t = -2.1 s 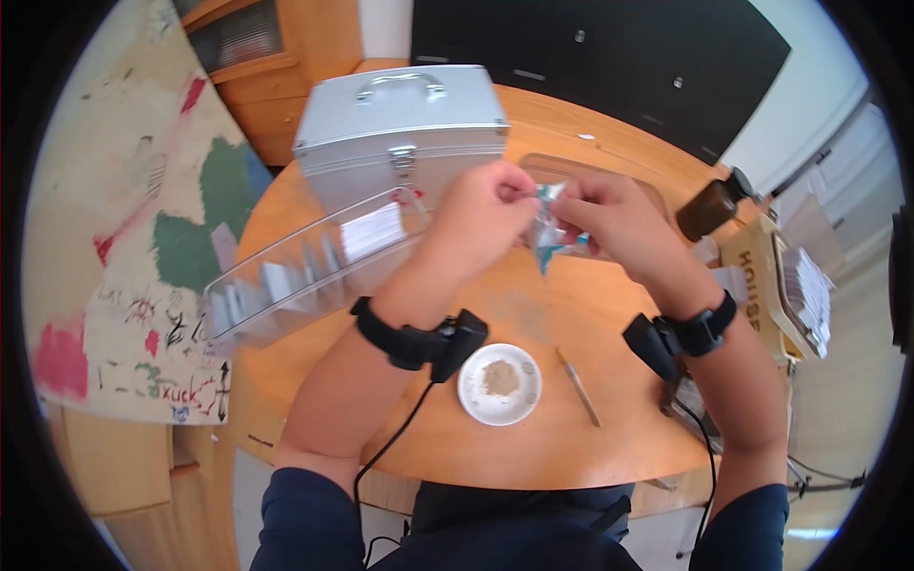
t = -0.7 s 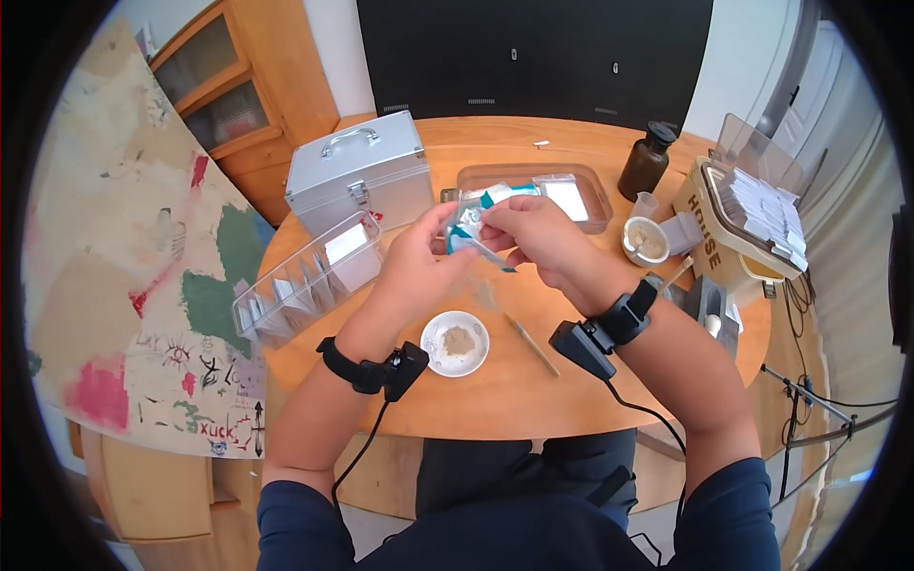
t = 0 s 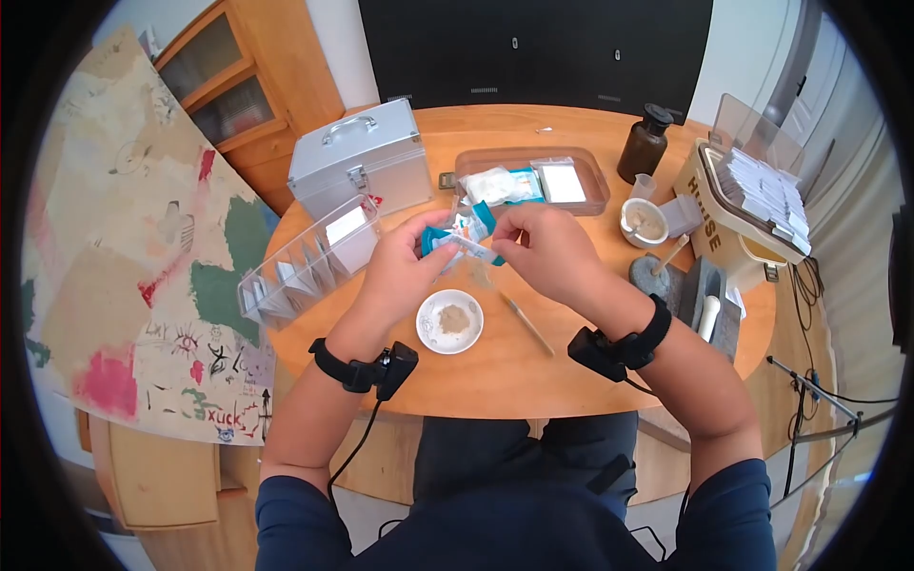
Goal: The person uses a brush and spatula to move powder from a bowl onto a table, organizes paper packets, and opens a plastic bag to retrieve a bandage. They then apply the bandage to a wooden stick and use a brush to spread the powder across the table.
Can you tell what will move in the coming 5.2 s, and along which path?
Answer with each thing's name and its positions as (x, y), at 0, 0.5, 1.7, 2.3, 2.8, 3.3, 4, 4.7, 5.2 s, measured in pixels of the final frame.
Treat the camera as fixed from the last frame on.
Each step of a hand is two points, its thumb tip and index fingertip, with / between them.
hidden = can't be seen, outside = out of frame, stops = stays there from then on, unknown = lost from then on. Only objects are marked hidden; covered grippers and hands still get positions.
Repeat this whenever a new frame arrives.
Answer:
small teal and clear plastic bag: (463, 236) (471, 263) (774, 316) (763, 306) stops
small wooden-handled brush: (526, 323) (526, 323) (526, 323) (526, 323) (526, 323) (526, 323) (547, 297) (544, 315) (544, 315)
left hand: (455, 243)/(452, 219) (460, 273)/(468, 239) (489, 311)/(484, 256) (446, 265)/(447, 269) (433, 283)/(411, 220) (380, 324)/(359, 279) (453, 239)/(451, 216) (535, 195)/(532, 184) (709, 177)/(691, 177)
right hand: (502, 246)/(506, 239) (522, 243)/(521, 232) (784, 330)/(785, 329) (808, 313)/(799, 326) (586, 297)/(588, 277) (533, 336)/(545, 329) (561, 307)/(570, 310) (651, 325)/(660, 310) (823, 241)/(818, 241)

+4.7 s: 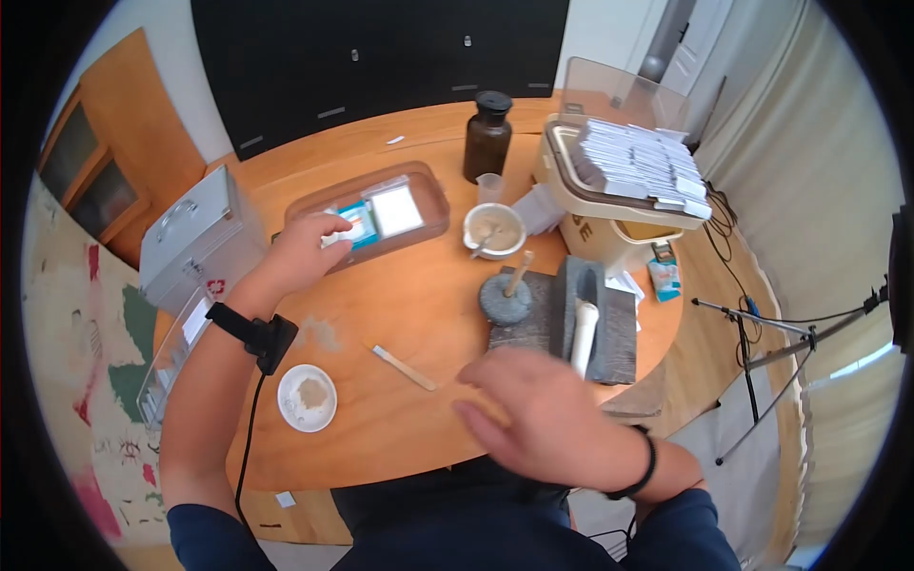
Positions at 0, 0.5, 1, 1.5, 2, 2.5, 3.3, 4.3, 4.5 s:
beige lidded tray of paper packets: (631, 168) (631, 168) (634, 169) (522, 82) (353, 168) (357, 189) (358, 201) stops
left hand: (349, 246)/(348, 233) (554, 168)/(536, 169) (570, 169)/(568, 171) (379, 91)/(386, 100) (260, 213)/(266, 210) (279, 226)/(283, 221) (286, 240)/(296, 237) (281, 247)/(286, 230) (287, 241)/(291, 228)
right hand: (475, 398)/(484, 379) (727, 197)/(720, 196) (712, 197)/(700, 196) (662, 111)/(647, 115) (453, 153)/(447, 158) (442, 172)/(441, 181) (453, 187)/(443, 190) (434, 164)/(428, 175) (438, 166)/(431, 176)

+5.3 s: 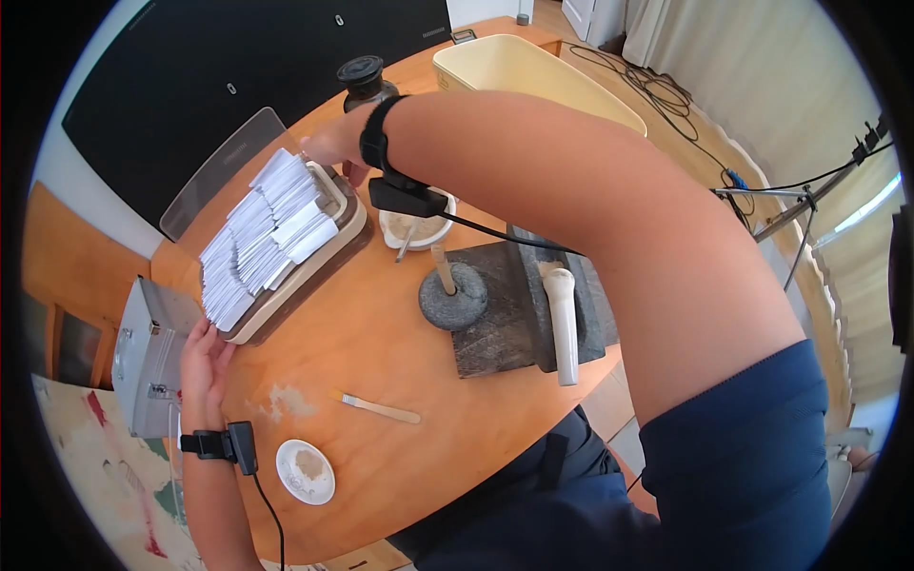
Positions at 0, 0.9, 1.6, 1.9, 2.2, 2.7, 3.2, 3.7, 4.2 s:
beige lidded tray of paper packets: (277, 243) (276, 245) (279, 243) (274, 231) (276, 198) (281, 190) stops
brown translucent tray of dressings: (311, 285) (311, 285) (311, 289) (305, 274) (304, 239) (310, 228) stops
left hand: (210, 325)/(215, 307) (209, 324)/(216, 308) (210, 326)/(221, 316) (219, 312)/(226, 302) (219, 278)/(225, 266) (191, 334)/(198, 320) (255, 473)/(241, 447) (270, 514)/(236, 486) (142, 466)/(128, 450)
right hand: (303, 141)/(330, 153) (301, 159)/(319, 173) (363, 190)/(367, 193) (349, 181)/(347, 190) (364, 163)/(365, 165) (345, 153)/(346, 147) (366, 435)/(368, 417) (382, 415)/(391, 405) (321, 416)/(328, 402)

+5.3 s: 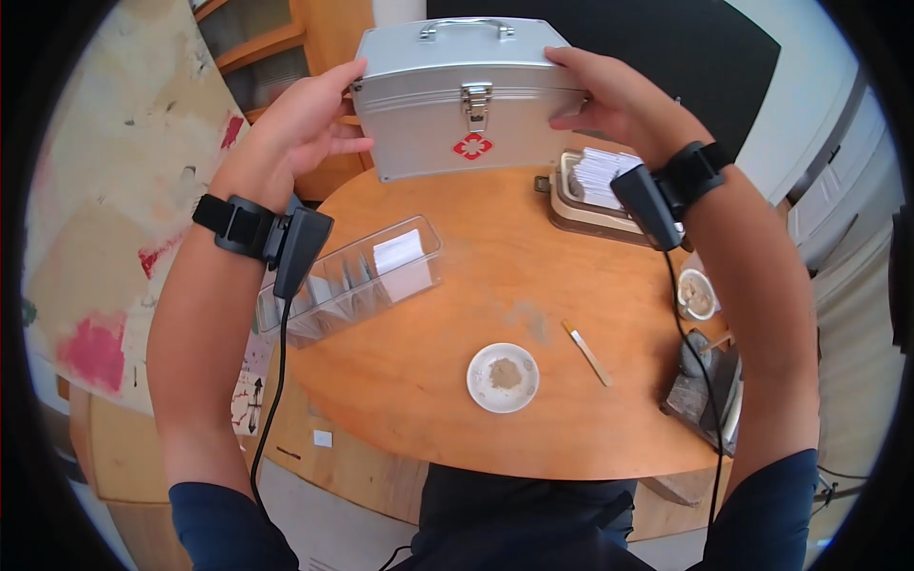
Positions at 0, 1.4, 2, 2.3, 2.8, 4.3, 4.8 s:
silver first aid case: (466, 100) (813, 283) stops
clear plastic divided organizer: (351, 280) (351, 280) (351, 280) (360, 284) (526, 232) (667, 172) (639, 241)
left hand: (365, 61)/(377, 82) (843, 264)/(807, 236) (355, 264)/(337, 204) (337, 314)/(329, 250) (481, 255)/(488, 182) (648, 174)/(653, 129) (607, 246)/(622, 190)
right hand: (548, 50)/(543, 76) (862, 299)/(849, 309) (819, 394)/(820, 371) (665, 443)/(669, 426) (658, 466)/(662, 450) (675, 488)/(676, 472) (627, 387)/(629, 382)

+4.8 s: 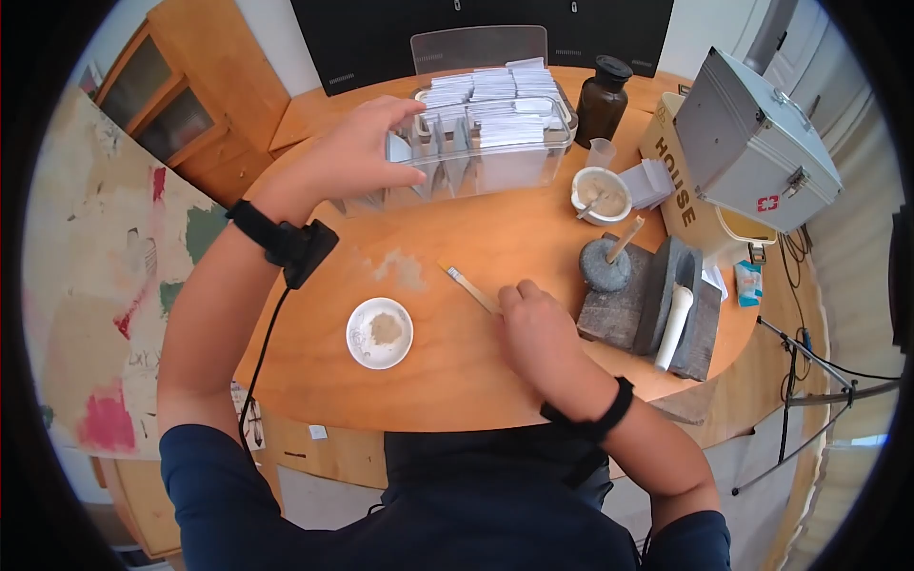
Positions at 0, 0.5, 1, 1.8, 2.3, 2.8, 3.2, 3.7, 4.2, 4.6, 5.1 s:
clear plastic divided organizer: (460, 154) (475, 167) (483, 168) (472, 168) stops
small wooden-handled brush: (471, 290) (473, 287) (484, 299) (350, 143) (285, 216) (211, 275) (225, 332) (245, 365) (235, 373) (227, 359) (228, 343)
left hand: (414, 174)/(423, 109) (456, 180)/(462, 124) (465, 179)/(474, 126) (257, 397)/(249, 380) (250, 318)/(258, 308) (206, 293)/(215, 289) (212, 344)/(213, 347) (221, 377)/(223, 370) (226, 384)/(223, 381) (223, 363)/(222, 365) (216, 356)/(215, 357)
right hand: (511, 319)/(513, 314) (502, 303)/(507, 301) (516, 321)/(517, 319) (355, 143)/(361, 143) (298, 232)/(303, 230) (305, 264)/(307, 265) (389, 266)/(385, 269) (428, 264)/(423, 268) (422, 274)/(418, 277) stops

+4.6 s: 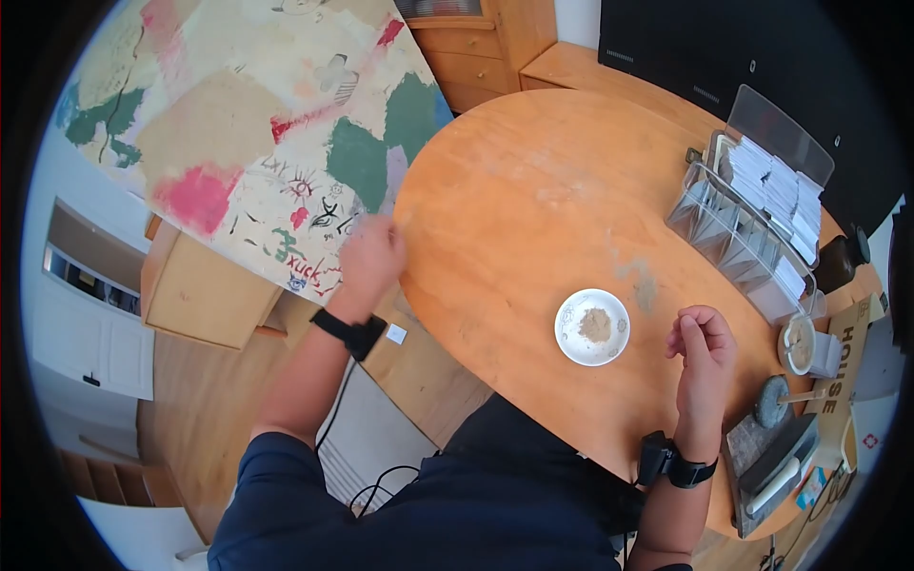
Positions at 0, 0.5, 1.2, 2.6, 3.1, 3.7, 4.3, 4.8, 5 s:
small wooden-handled brush: (397, 233) (407, 219) (397, 186) (404, 177) (430, 167) (459, 146) (488, 126) (497, 111) (516, 106)
left hand: (395, 236)/(392, 237) (390, 223)/(387, 223) (396, 197)/(393, 200) (398, 179)/(397, 179) (422, 176)/(420, 179) (449, 153)/(450, 155) (469, 123)/(470, 125) (486, 114)/(486, 116) (502, 108)/(502, 108)
right hand: (686, 316)/(680, 315) (684, 317)/(678, 318) (680, 318)/(675, 319) (672, 322)/(666, 324) (676, 323)/(673, 325) (671, 326)/(668, 325) (670, 333)/(670, 329) stops

